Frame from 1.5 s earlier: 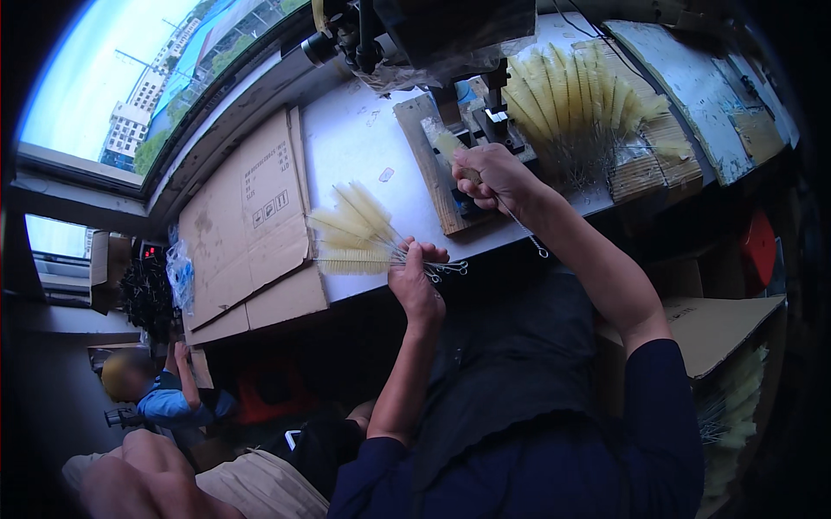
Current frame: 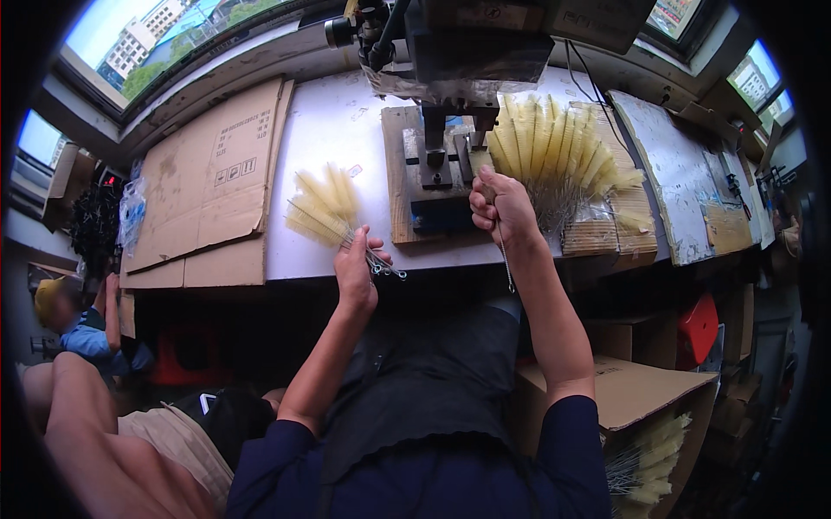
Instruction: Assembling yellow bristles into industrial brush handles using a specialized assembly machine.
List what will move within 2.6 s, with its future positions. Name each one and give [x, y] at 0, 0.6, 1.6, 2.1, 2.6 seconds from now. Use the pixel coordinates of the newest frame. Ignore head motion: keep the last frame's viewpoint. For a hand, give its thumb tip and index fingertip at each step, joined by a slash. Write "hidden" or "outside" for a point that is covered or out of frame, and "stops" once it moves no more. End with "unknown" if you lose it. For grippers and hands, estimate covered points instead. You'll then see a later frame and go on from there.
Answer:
bunch of yellow wire-handled brushes: [335, 218] [325, 218] [307, 237] [312, 225] [319, 218]
yellow bristle brush with wire loop handle: [492, 208] [545, 165] hidden hidden hidden
yellow bristle brush with wire loop handle: hidden hidden [449, 205] [427, 203] [470, 212]
left hand: [358, 232]/[368, 231] [354, 234]/[356, 234] [352, 254]/[356, 254] [356, 243]/[362, 244] [354, 237]/[362, 237]
right hand: [485, 167]/[480, 185] [538, 140]/[554, 142] [440, 163]/[430, 180] [442, 154]/[415, 178] [470, 183]/[458, 207]

